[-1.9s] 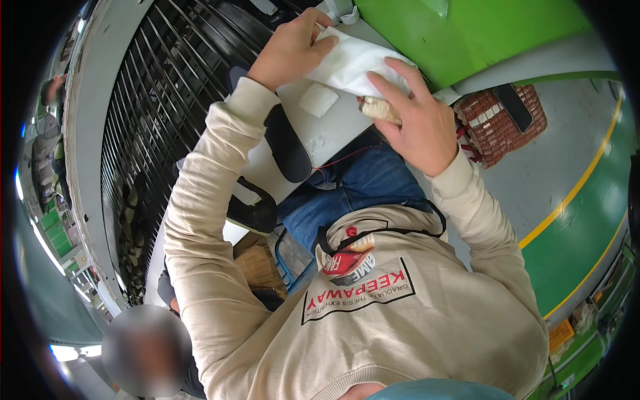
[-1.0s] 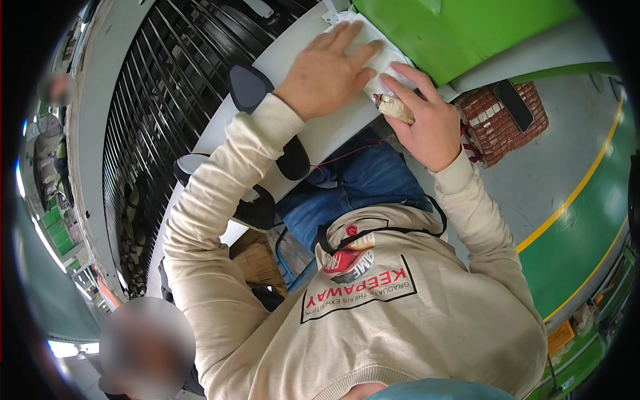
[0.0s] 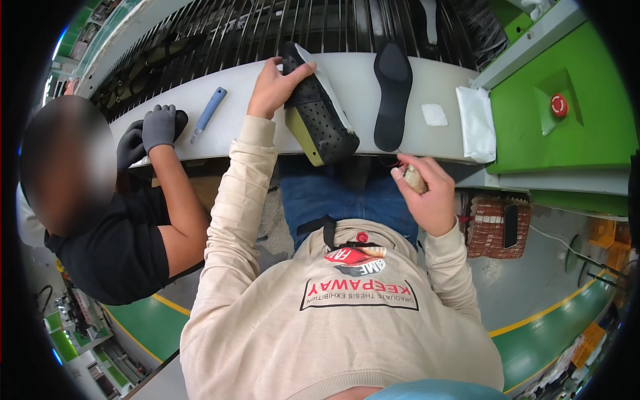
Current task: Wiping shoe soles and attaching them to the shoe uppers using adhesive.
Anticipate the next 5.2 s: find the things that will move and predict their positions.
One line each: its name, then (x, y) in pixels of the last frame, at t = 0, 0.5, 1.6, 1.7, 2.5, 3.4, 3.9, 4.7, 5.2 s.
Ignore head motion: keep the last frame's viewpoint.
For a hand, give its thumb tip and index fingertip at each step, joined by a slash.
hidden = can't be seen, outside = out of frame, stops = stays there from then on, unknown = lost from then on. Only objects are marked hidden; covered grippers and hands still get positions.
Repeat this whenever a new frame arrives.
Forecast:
knife with tape-wrapped handle: (413, 179) (496, 164) outside outside outside outside outside outside (460, 75)
black perforated shoe upper on last: (318, 108) (318, 89) (320, 86) (319, 85) (333, 95) (345, 99) (362, 106) (367, 98) (347, 88)
left hand: (311, 62)/(281, 56) (331, 80)/(307, 36) (322, 61)/(334, 34) (323, 60)/(334, 33) (335, 78)/(338, 39) (347, 76)/(356, 35) (359, 93)/(367, 47) (367, 74)/(372, 40) (347, 56)/(345, 13)
right hand: (397, 174)/(403, 157) (493, 151)/(441, 137) unknown

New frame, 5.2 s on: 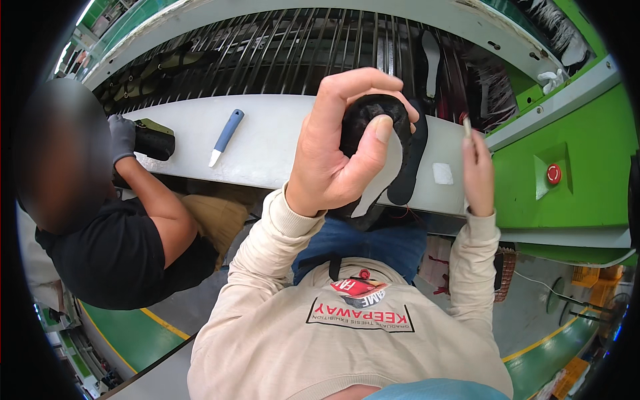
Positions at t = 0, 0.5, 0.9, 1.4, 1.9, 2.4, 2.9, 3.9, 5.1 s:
knife with tape-wrapped handle: (468, 135) hidden hidden hidden (469, 187) stops
black perforated shoe upper on last: (374, 150) (382, 171) (370, 175) (369, 173) (361, 148) (361, 152) (363, 151) (373, 156) (392, 167)
black shoe sole: (411, 160) (411, 160) (412, 156) (419, 142) (453, 221) (400, 200) (402, 198) (410, 199) (415, 193)
left hand: (382, 121)/(387, 77) (367, 127)/(390, 105) (368, 139)/(376, 108) (384, 146)/(387, 112) (382, 111)/(387, 75) (272, 102)/(391, 84) (273, 96)/(389, 85) (373, 118)/(395, 92) (395, 162)/(415, 122)
right hand: (471, 140)/(468, 130) (419, 147)/(438, 132) (395, 142)/(428, 111) (414, 111)/(417, 110) (423, 178)/(420, 166) (395, 186)/(394, 183) (395, 185)/(393, 180) (395, 186)/(397, 188) (424, 154)/(438, 192)

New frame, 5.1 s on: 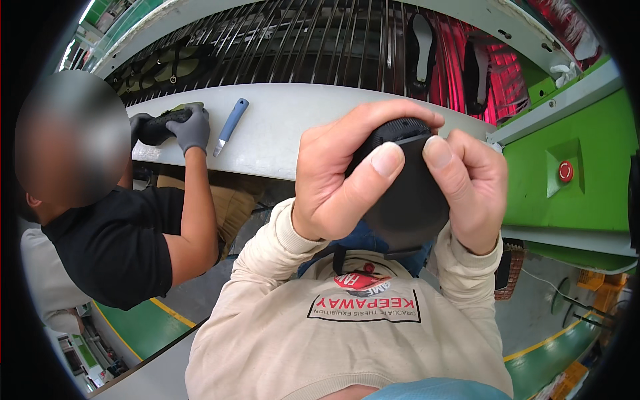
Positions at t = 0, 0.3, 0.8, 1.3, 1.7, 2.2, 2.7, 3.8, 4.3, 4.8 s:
black perforated shoe upper on last: (392, 160) (383, 181) (367, 145) (368, 145) (375, 157) (329, 156) (319, 158) (386, 145) (380, 138) (386, 104)
black shoe sole: (406, 195) (398, 221) (398, 133) (396, 131) (398, 144) (335, 173) (326, 183) (403, 184) (419, 193) (434, 166)
left hand: (393, 155)/(418, 112) (402, 187)/(422, 149) (320, 58)/(388, 54) (333, 55)/(390, 61) (368, 89)/(388, 71) (287, 141)/(328, 106) (303, 162)/(301, 123) (318, 208)/(320, 182) (404, 146)/(367, 75) (410, 129)/(383, 40)
right hand: (427, 146)/(442, 188) (412, 186)/(429, 209) (381, 98)/(397, 96) (378, 98)/(400, 94) (383, 119)/(402, 107) (363, 169)/(379, 158) (341, 174)/(362, 168) (441, 156)/(441, 138) (426, 190)/(445, 156) (421, 169)/(456, 137)

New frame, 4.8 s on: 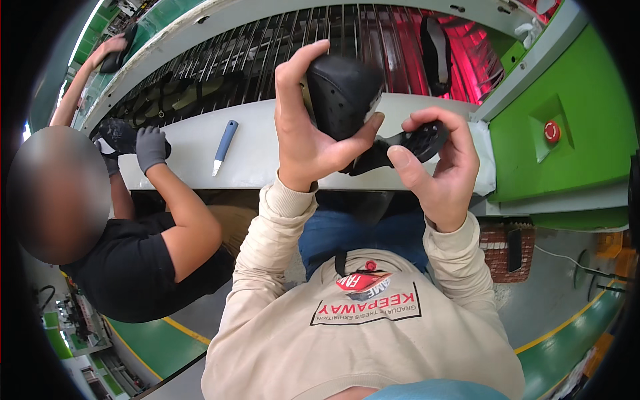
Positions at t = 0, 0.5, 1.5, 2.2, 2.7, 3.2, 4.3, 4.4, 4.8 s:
black perforated shoe upper on last: (342, 100) (340, 109) (291, 92) (280, 123) (310, 178) (303, 181) (320, 168) stops
black shoe sole: (400, 148) (408, 144) (322, 107) (303, 134) (320, 185) (311, 191) (329, 188) stops
left hand: (373, 119)/(325, 45) (318, 82)/(315, 38) (229, 71)/(276, 43) (277, 116)/(261, 89) (280, 184)/(267, 164) (281, 194)/(266, 173) (267, 184)/(260, 164) stops
right hand: (387, 153)/(418, 117) (375, 133)/(396, 123) (301, 123)/(329, 75) (295, 151)/(304, 106) (304, 200)/(284, 164) (308, 209)/(288, 176) (386, 166)/(384, 154) (387, 163)/(384, 153) (372, 165)/(367, 154)

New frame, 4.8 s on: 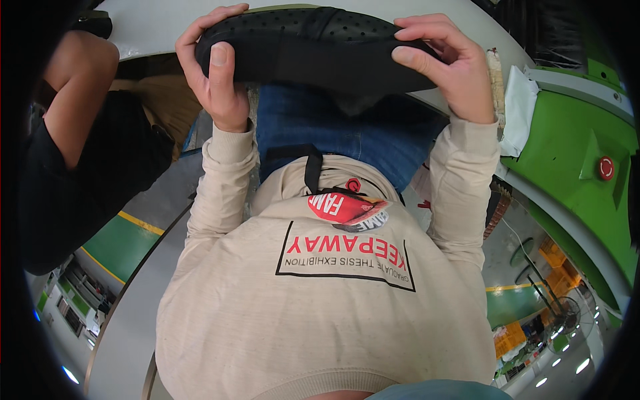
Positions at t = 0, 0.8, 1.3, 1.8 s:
black perforated shoe upper on last: (315, 32) (321, 26) (316, 24) (325, 5)
black shoe sole: (320, 64) (317, 52) (318, 53) (325, 37)
left hand: (223, 44)/(215, 11) (262, 6)/outside (303, 19)/(264, 3) (307, 2)/outside
right hand: (401, 54)/(400, 37) (356, 51)/(375, 33) (365, 47)/(379, 34) (357, 32)/(374, 6)

